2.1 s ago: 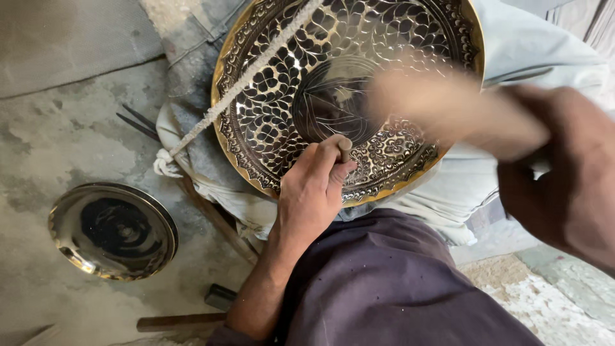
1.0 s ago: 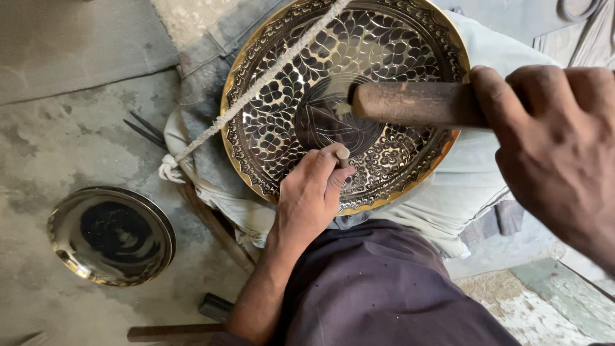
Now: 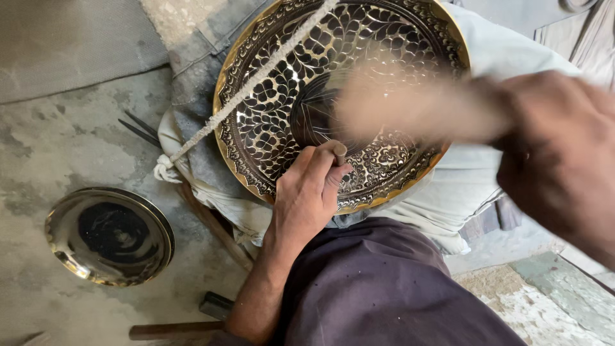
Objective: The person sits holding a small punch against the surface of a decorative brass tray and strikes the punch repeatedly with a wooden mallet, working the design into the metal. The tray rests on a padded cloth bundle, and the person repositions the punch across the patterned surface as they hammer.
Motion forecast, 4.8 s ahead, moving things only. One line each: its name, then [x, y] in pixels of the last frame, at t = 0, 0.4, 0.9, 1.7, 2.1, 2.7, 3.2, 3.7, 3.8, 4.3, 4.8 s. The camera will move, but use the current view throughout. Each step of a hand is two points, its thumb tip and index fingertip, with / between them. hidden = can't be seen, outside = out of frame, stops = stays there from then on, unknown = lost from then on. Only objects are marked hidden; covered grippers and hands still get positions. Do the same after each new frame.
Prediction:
wooden mallet stick: [480, 109] [508, 94] [476, 102] [489, 124] [497, 105] [490, 91] [469, 86] [495, 93] [491, 90] [497, 52] [426, 103]
small metal punch: [339, 155] [340, 155] [342, 153] [338, 141] [335, 139] [302, 166] [324, 146] [334, 148] [308, 158] [307, 170] hidden
left hand: [348, 164]/[342, 149] [348, 164]/[344, 146] [346, 164]/[342, 146] [346, 156]/[336, 141] [345, 152]/[334, 140] [327, 163]/[314, 164] [341, 153]/[328, 146] [340, 150]/[331, 145] [327, 161]/[315, 156] [330, 163]/[314, 166] [333, 165]/[317, 165]
right hand: [511, 127]/[487, 90] [491, 139]/[509, 75] [471, 143]/[487, 65] [479, 132]/[449, 92] [487, 117]/[438, 76] [492, 93]/[462, 57] [473, 95]/[445, 47] [491, 96]/[436, 71] [487, 91]/[452, 59] [434, 79]/[391, 47] [408, 112]/[355, 102]

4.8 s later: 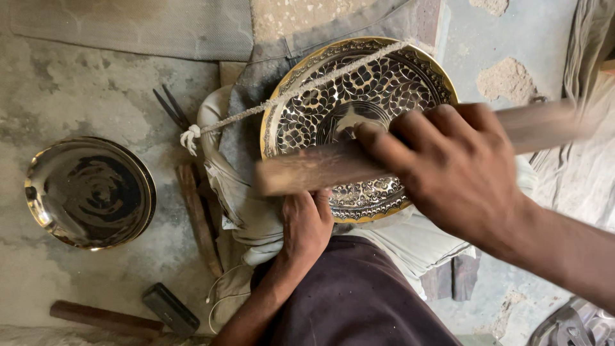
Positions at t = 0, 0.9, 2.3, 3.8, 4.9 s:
wooden mallet stick: [423, 149] [457, 149] [477, 174] [472, 227] [432, 235]
left hand: [329, 186]/[314, 183] [330, 187]/[322, 186] [311, 190]/[297, 173] [357, 198]/[374, 184] [355, 202]/[375, 191]
right hand: [407, 153]/[370, 132] [416, 169]/[375, 133] [432, 175]/[411, 137] [432, 240]/[447, 223] [429, 248]/[447, 232]

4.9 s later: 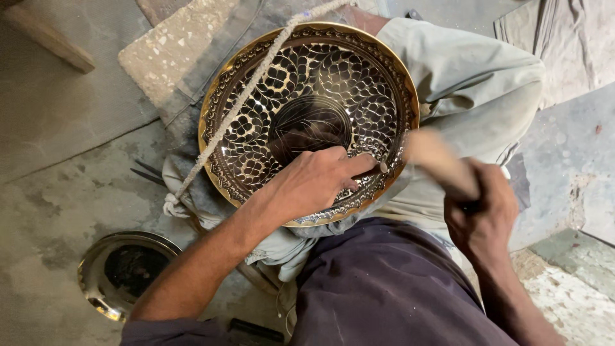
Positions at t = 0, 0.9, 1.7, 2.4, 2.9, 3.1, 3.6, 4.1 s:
wooden mallet stick: [454, 175] [470, 192] [415, 78] [480, 112] [479, 123] [452, 116] [414, 110] [400, 118]
small metal punch: [375, 170] [380, 183] [192, 173] [288, 178] [322, 171] [326, 173] [328, 173] [333, 178]
left hand: [357, 184]/[370, 164] [362, 182]/[380, 177] [213, 175]/[193, 162] [311, 187]/[296, 172] [346, 178]/[323, 164] [348, 178]/[328, 168] [352, 179]/[333, 173] [353, 180]/[336, 178]
right hand: [456, 189]/[467, 165] [445, 210]/[464, 188] [397, 117]/[420, 90] [443, 146]/[465, 109] [475, 160]/[490, 113] [461, 116]/[442, 80] [424, 119]/[385, 90] [414, 115]/[382, 82]

